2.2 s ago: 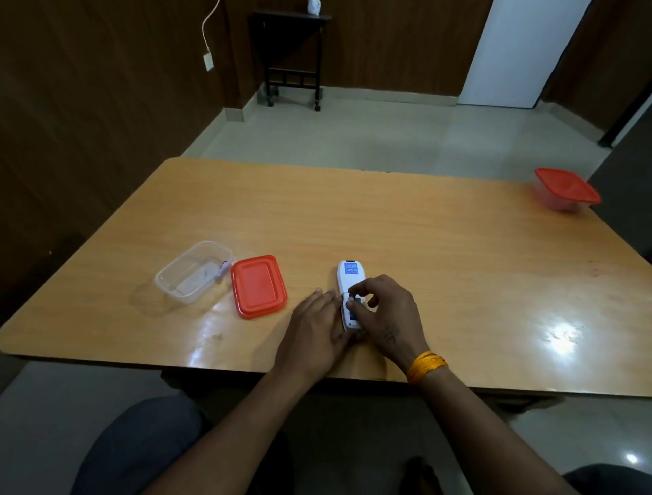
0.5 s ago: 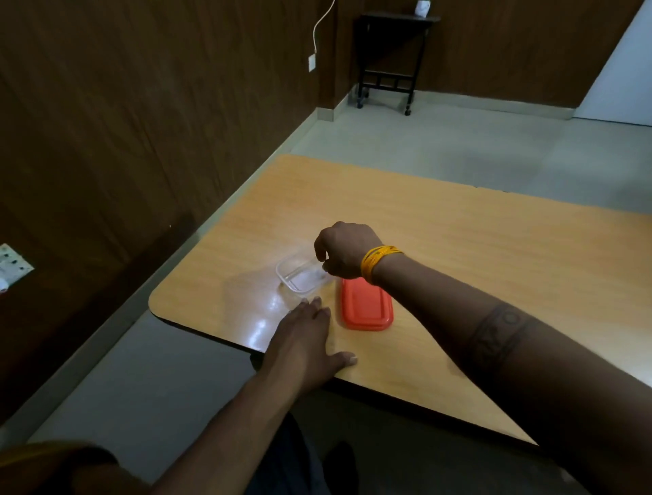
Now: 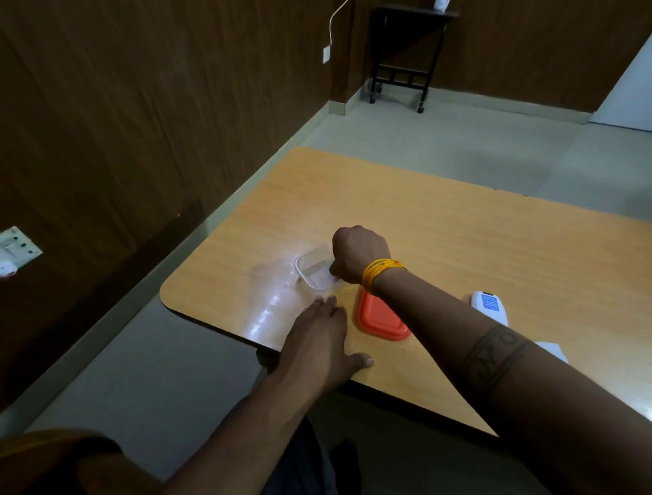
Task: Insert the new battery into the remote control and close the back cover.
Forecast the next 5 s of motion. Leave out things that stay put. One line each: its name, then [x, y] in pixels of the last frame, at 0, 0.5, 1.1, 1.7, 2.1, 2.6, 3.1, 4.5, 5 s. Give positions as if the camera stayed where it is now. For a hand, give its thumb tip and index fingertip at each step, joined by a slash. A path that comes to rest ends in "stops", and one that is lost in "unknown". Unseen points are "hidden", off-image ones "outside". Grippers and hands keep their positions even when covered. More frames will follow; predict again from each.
white remote control: [493, 316] [493, 316] [509, 342] [500, 335] [496, 334] [494, 335] [495, 335] [489, 329] [510, 320]
white remote back cover: [552, 353] [552, 353] hidden hidden hidden hidden [544, 357] [486, 345] hidden
small blue battery: hidden [376, 264] [506, 351] [499, 349] [503, 350] [500, 351] [507, 352] hidden hidden
left hand: [372, 351]/[342, 298] [385, 351]/[365, 300] [511, 390]/[493, 313] [504, 379]/[484, 309] [500, 376]/[482, 307] [497, 375]/[481, 307] [507, 380]/[484, 307] [487, 368]/[482, 308] [494, 375]/[474, 299]
right hand: [343, 263]/[344, 255] [376, 269]/[373, 260] [521, 359]/[515, 358] [515, 363]/[504, 360] [499, 369]/[508, 349] [508, 362]/[509, 358] [550, 360]/[564, 359] [494, 354]/[505, 332] [537, 346]/[533, 344]

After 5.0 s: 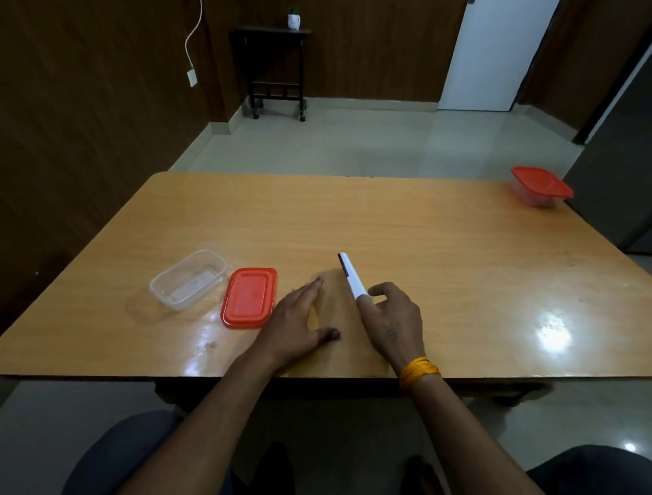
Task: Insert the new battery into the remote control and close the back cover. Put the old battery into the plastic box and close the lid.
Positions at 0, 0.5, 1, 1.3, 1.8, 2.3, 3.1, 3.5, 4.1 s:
white remote control: [354, 281] [379, 283] stops
clear plastic box: [188, 280] [188, 280] [188, 280] [188, 280] [188, 280] [191, 282] [195, 287] [220, 304] [222, 304]
red plastic lid: [249, 297] [249, 297] [249, 297] [254, 291] [264, 286] [221, 254] [197, 275] [222, 294] [226, 294]
left hand: [342, 328]/[321, 271] [339, 327]/[329, 290] [336, 313]/[319, 281] [263, 295]/[240, 285] [254, 293]/[243, 295] [186, 252]/[188, 256] [140, 278]/[142, 271] [183, 260]/[179, 289] [190, 249]/[198, 286]
right hand: [364, 294]/[367, 294] [374, 294]/[400, 297] [364, 292]/[382, 290] [291, 296]/[303, 292] [270, 296]/[270, 300] [240, 252]/[242, 242] [218, 255]/[214, 250] [221, 261]/[217, 258] [223, 245]/[226, 289]

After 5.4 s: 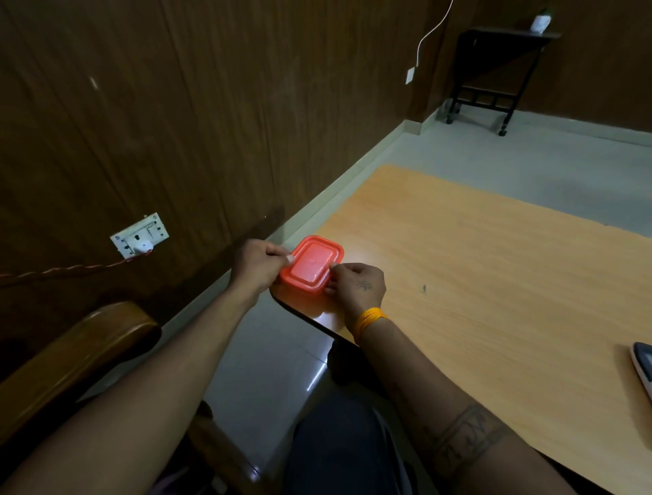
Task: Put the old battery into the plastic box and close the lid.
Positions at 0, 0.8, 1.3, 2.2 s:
clear plastic box: [312, 274] [324, 267] [305, 270] [305, 270]
red plastic lid: [312, 262] [326, 256] [304, 259] [304, 259]
left hand: [292, 257]/[290, 254] [335, 240]/[328, 232] [584, 327]/[584, 324] [647, 395]/outside
right hand: [334, 268]/[330, 275] [402, 242]/[392, 248] outside/[627, 341] outside

